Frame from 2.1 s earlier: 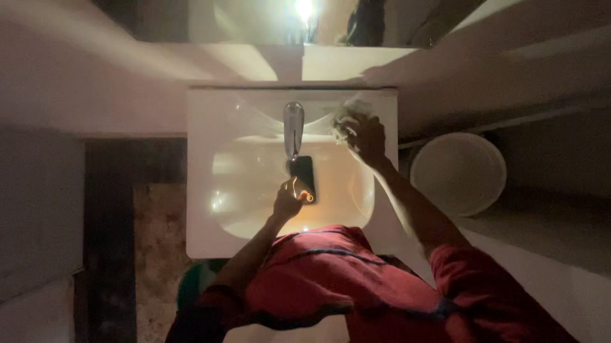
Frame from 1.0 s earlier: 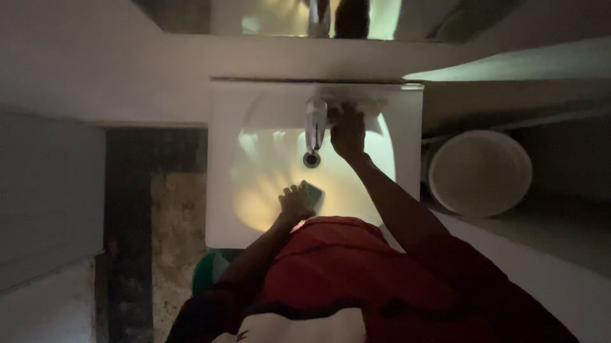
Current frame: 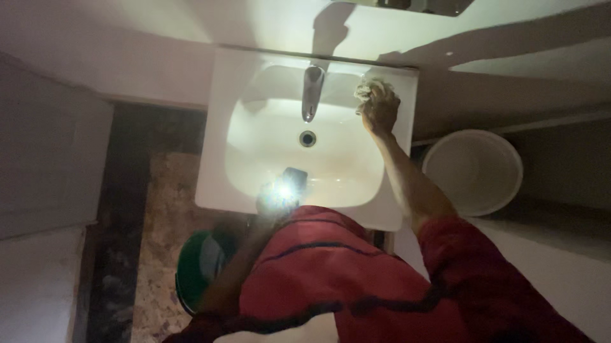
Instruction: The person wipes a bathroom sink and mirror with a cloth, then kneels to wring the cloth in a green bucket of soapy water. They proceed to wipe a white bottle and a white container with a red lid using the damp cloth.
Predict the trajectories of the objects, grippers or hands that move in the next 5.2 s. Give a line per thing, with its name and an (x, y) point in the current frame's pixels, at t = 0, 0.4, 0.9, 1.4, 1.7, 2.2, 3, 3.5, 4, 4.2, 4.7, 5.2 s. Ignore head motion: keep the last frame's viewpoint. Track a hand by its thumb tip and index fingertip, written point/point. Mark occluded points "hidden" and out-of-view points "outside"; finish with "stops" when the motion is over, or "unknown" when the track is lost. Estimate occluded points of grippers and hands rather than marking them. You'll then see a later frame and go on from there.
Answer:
white stringy cloth: (373, 92) (338, 104) (273, 115) (275, 75) (245, 101) (242, 86) (228, 73) (220, 73) (236, 88) (237, 122) (248, 167) (254, 170)
smartphone with flashlight: (290, 184) (290, 178) (275, 185) (272, 179) (269, 177) (245, 184) (192, 172) (187, 173) (199, 178) (198, 170) (201, 84) (260, 56)
left hand: (295, 201)/(279, 176) (288, 204)/(273, 179) (277, 202)/(265, 177) (273, 200)/(262, 177) (271, 200)/(258, 174) (259, 195)/(239, 164) (189, 167)/(156, 147) (188, 171)/(168, 151) (191, 171)/(181, 154) (193, 162)/(179, 143) (220, 93)/(202, 65) (274, 73)/(273, 40)
right hand: (368, 103)/(371, 88) (329, 115)/(324, 101) (279, 125)/(271, 111) (273, 76)/(272, 67) (247, 101)/(245, 91) (251, 90)/(238, 78) (236, 88)/(222, 73) (229, 86)/(217, 75) (244, 102)/(238, 88) (242, 137)/(240, 124) (251, 179)/(252, 166) (259, 180)/(261, 172)

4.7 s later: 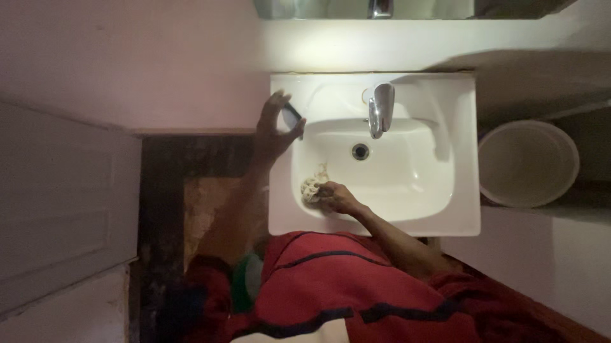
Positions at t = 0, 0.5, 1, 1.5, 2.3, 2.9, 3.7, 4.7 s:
white stringy cloth: (313, 188) (319, 190) (319, 189) (323, 188) (393, 193) (311, 204) (305, 188) (270, 182)
smartphone with flashlight: (291, 116) (339, 84) (331, 72) (330, 76) (329, 83) stops
left hand: (304, 122)/(287, 97) (350, 95)/(349, 64) (327, 77)/(333, 53) (311, 66)/(317, 59) (318, 155)/(317, 147) (294, 202)/(289, 186) (278, 213)/(265, 193) (269, 202)/(258, 188)
right hand: (320, 200)/(316, 186) (327, 199)/(325, 191) (329, 198)/(326, 188) (332, 197)/(328, 187) (391, 195)/(389, 187) (323, 214)/(320, 200) (312, 196)/(306, 182) (284, 196)/(275, 186)

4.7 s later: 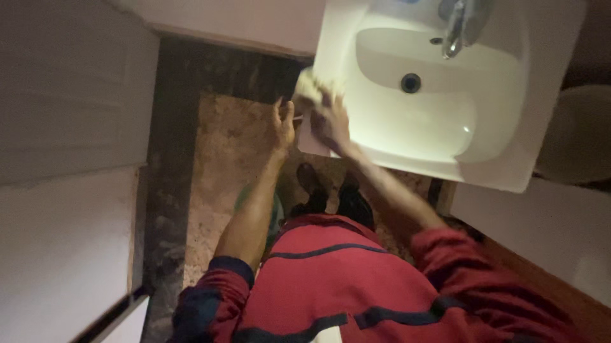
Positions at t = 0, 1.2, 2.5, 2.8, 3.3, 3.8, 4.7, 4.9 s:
white stringy cloth: (308, 88) (370, 138) (511, 4) (543, 9) (553, 126) (537, 80) (368, 131) (423, 134)
left hand: (299, 115)/(289, 96) (325, 121)/(326, 104) (390, 155)/(393, 135) (388, 153)/(390, 135) (403, 147)/(401, 130) (398, 152)/(395, 131) (368, 123)/(363, 102) (348, 123)/(339, 92)
right hand: (320, 107)/(313, 93) (367, 159)/(369, 145) (492, 28)/(494, 1) (529, 35)/(524, 19) (534, 134)/(533, 126) (521, 99)/(512, 87) (373, 142)/(369, 130) (418, 149)/(410, 128)

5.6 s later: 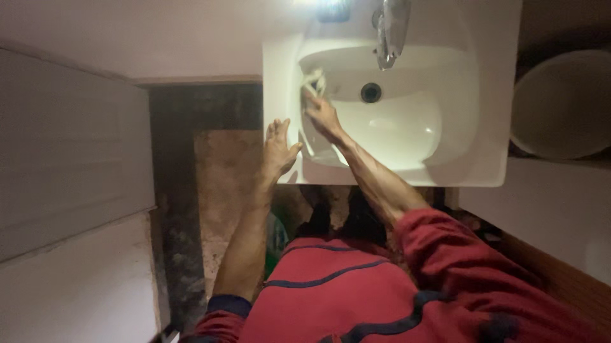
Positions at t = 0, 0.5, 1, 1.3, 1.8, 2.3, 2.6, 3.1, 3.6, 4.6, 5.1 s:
white stringy cloth: (313, 84) (418, 132) (289, 131) (294, 133) (271, 177) (402, 168) (484, 155) (404, 149) (416, 123) (355, 161) (361, 151)
left hand: (300, 145)/(286, 119) (304, 143)/(289, 116) (282, 132)/(264, 111) (233, 154)/(238, 148) (239, 174)/(259, 165) (301, 171)/(290, 153) (300, 169)/(291, 152) (332, 179)/(324, 157) (331, 175)/(323, 157) (331, 175)/(321, 152) (332, 172)/(317, 147)
right hand: (310, 115)/(308, 97) (409, 142)/(409, 124) (297, 139)/(295, 125) (302, 140)/(295, 122) (279, 190)/(267, 173) (396, 176)/(402, 167) (456, 164)/(470, 155) (413, 144)/(414, 131) (389, 132)/(385, 118) (365, 154)/(358, 151) (350, 156)/(358, 146)

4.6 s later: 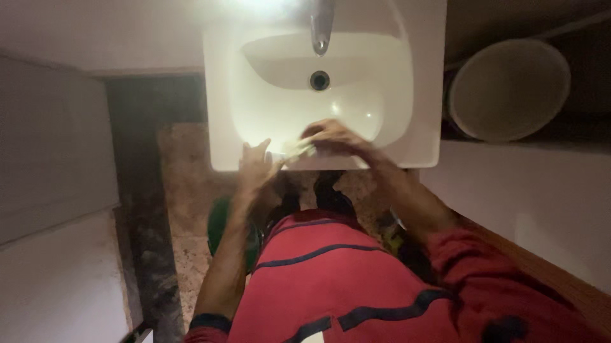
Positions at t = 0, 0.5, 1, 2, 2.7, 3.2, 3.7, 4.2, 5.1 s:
white stringy cloth: (299, 149) (311, 140) (295, 154) (314, 147) (358, 139) (355, 143) (354, 139) (355, 141) (351, 145)
smartphone with flashlight: (267, 6) (267, 6) (267, 6) (267, 6) outside (231, 107) (250, 153) (251, 152) (252, 142)
left hand: (279, 163)/(269, 142) (277, 160)/(261, 136) (225, 161)/(216, 147) (269, 39)/(249, 15) outside (227, 119)/(182, 109) (246, 177)/(213, 163) (244, 184)/(207, 169) (257, 256)/(248, 254)
right hand: (307, 142)/(303, 139) (300, 145)/(308, 136) (299, 158)/(300, 154) (328, 160)/(328, 147) (358, 158)/(363, 146) (364, 155)/(367, 144) (367, 149)/(373, 140) (369, 144)/(374, 134) (354, 159)/(362, 151)

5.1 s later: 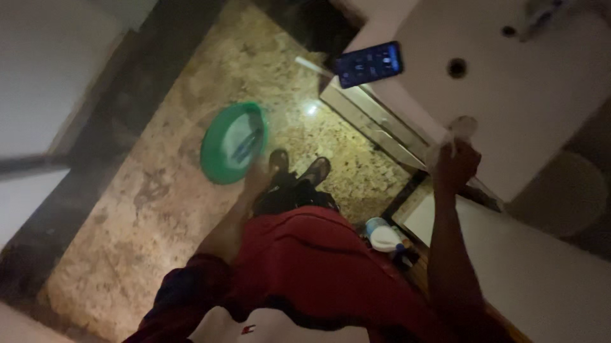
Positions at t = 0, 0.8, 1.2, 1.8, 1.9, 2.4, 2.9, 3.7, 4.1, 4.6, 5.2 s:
white stringy cloth: (460, 131) (262, 120) (264, 137) (264, 137) (264, 137) (264, 137) (266, 134) (262, 141) (259, 149) (265, 150) (262, 140)
green oval bucket: (234, 142) (234, 142) (234, 142) (266, 137) (273, 137) (278, 137) (281, 136) stops
left hand: (280, 166)/(268, 159) (242, 162)/(238, 154) (222, 139)/(208, 134) (252, 131)/(248, 119) (260, 128)/(256, 115) (275, 129)/(270, 120) (277, 131)/(273, 122) (278, 131)/(274, 123) (276, 116)/(281, 121) (289, 131)/(292, 131) (277, 128)/(276, 124)
right hand: (446, 145)/(456, 144) (285, 143)/(284, 137) (286, 160)/(286, 156) (290, 126)/(291, 120) (295, 124)/(297, 118) (279, 124)/(278, 119) (283, 117)/(288, 110) (278, 121)/(285, 112) (275, 129)/(273, 132) (295, 117)/(292, 120) (285, 122)/(286, 119)

